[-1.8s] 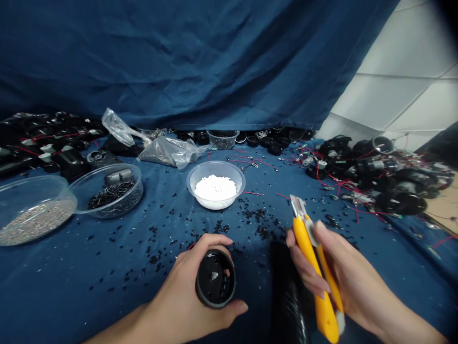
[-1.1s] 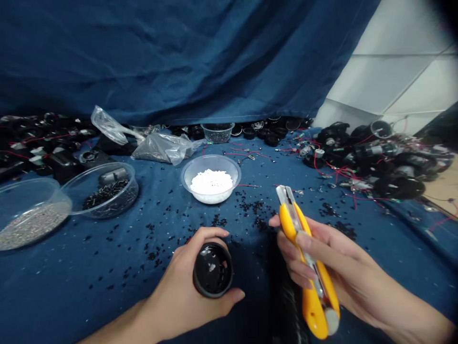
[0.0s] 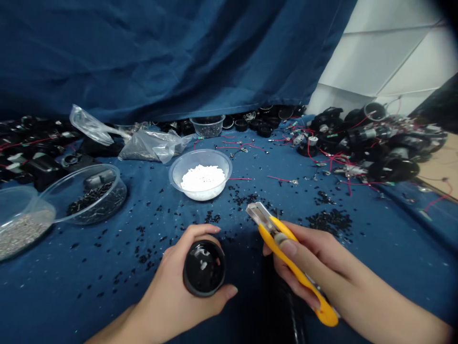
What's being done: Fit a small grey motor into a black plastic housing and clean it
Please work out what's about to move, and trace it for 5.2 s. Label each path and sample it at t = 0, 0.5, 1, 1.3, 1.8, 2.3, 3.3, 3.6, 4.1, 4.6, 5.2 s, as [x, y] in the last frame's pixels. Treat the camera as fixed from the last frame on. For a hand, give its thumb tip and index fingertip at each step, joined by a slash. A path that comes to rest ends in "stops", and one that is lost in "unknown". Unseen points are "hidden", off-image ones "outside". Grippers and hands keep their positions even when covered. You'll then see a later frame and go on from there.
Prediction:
yellow utility knife: [292, 260] [290, 259] [286, 265] [290, 265] [296, 265] [297, 266] [292, 262] [289, 264] [280, 263] [277, 265] [262, 259]
right hand: [276, 242]/[279, 271] [277, 251]/[280, 274] [278, 263]/[269, 279] [278, 253]/[267, 263] [284, 249]/[263, 247] [287, 258]/[269, 259] [300, 289]/[259, 243] [294, 293]/[259, 246] [282, 269]/[252, 218] [291, 295]/[259, 234] [283, 274]/[253, 249]

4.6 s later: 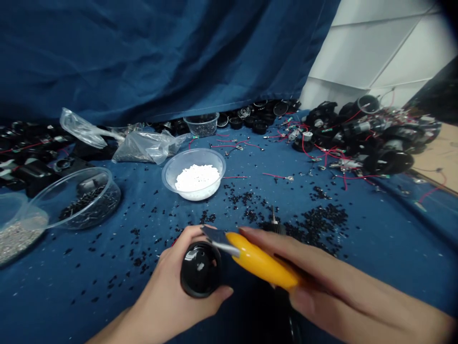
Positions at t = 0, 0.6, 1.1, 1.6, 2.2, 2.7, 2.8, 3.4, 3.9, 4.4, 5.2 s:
yellow utility knife: [267, 263] [252, 256] [267, 246] [265, 247] [266, 249] [265, 248] [267, 249] [275, 258] [276, 259] [277, 247] [278, 275]
right hand: [282, 292]/[248, 232] [275, 271]/[243, 247] [270, 249]/[248, 238] [264, 247]/[245, 248] [264, 249]/[249, 260] [265, 254]/[257, 259] [267, 251]/[269, 272] [270, 255]/[278, 275] [272, 264]/[282, 280] [277, 241]/[271, 258] [288, 284]/[269, 279]

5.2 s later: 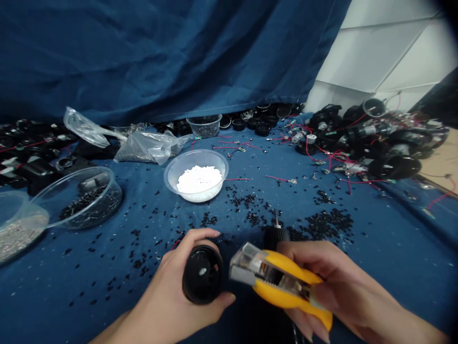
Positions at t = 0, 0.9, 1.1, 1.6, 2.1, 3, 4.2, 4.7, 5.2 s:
yellow utility knife: [283, 283] [265, 250] [270, 248] [270, 249] [262, 273] [271, 251] [265, 257] [261, 264] [259, 265]
left hand: [219, 290]/[216, 238] [218, 290]/[215, 238] [218, 288]/[214, 238] [218, 287]/[216, 240] [219, 287]/[213, 243] [214, 282]/[213, 236] [215, 282]/[215, 239] [213, 282]/[212, 248] [216, 286]/[214, 241]
right hand: [294, 293]/[273, 286] [276, 269]/[240, 236] [278, 261]/[250, 225] [276, 243]/[254, 238] [272, 274]/[245, 279] [277, 250]/[272, 269] [280, 260]/[273, 287] [273, 274]/[267, 298] [271, 275]/[248, 291]

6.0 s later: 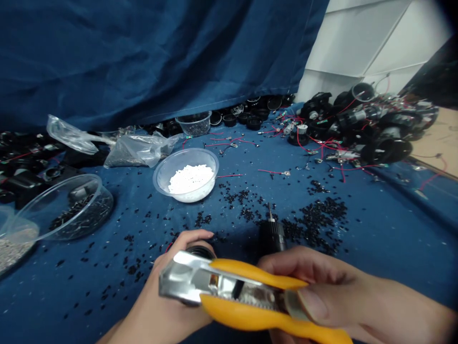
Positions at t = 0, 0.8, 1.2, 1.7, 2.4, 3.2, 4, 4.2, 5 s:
black round plastic housing: [197, 254] [196, 275] [196, 276] [197, 275] [196, 276] [198, 263] [195, 276] [196, 276] [197, 297]
yellow utility knife: [263, 299] [297, 329] [293, 332] [272, 330] [254, 323] [260, 305] [269, 293] [271, 295] [263, 293]
left hand: [214, 292]/[209, 238] [211, 283]/[209, 238] [209, 285]/[210, 239] [211, 284]/[211, 241] [215, 283]/[212, 240] [217, 292]/[212, 241] [216, 281]/[211, 242] [215, 283]/[211, 241] [213, 296]/[208, 235]

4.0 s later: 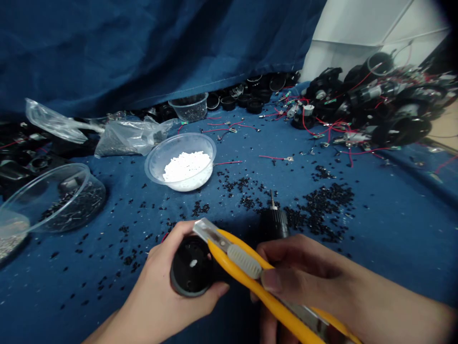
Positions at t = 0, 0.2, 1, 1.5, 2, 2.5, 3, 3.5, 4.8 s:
black round plastic housing: [192, 267] [193, 267] [194, 289] [193, 291] [193, 302] [197, 305] [198, 306] [197, 293] [188, 287]
yellow utility knife: [271, 286] [273, 287] [264, 286] [265, 289] [266, 293] [268, 296] [267, 296] [269, 293] [276, 280]
left hand: [214, 271]/[209, 232] [214, 273]/[209, 231] [212, 286]/[205, 225] [214, 287]/[206, 228] [216, 288]/[206, 233] [219, 298]/[213, 237] [217, 304]/[212, 239] [212, 301]/[210, 228] [217, 318]/[212, 224]
right hand: [250, 266]/[238, 284] [255, 262]/[250, 295] [250, 272]/[233, 270] [248, 272]/[245, 284] [243, 281]/[248, 291] [250, 284]/[233, 279] [250, 290]/[233, 275] [248, 273]/[244, 295] [257, 258]/[253, 296]

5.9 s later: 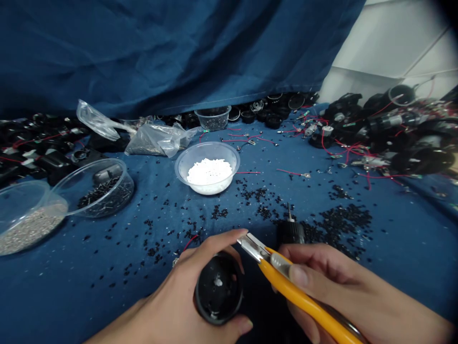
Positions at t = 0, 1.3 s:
yellow utility knife: [301, 289] [304, 266]
left hand: [230, 311]/[242, 232] [246, 335]/[244, 242]
right hand: [279, 264]/[274, 294] [286, 240]/[271, 240]

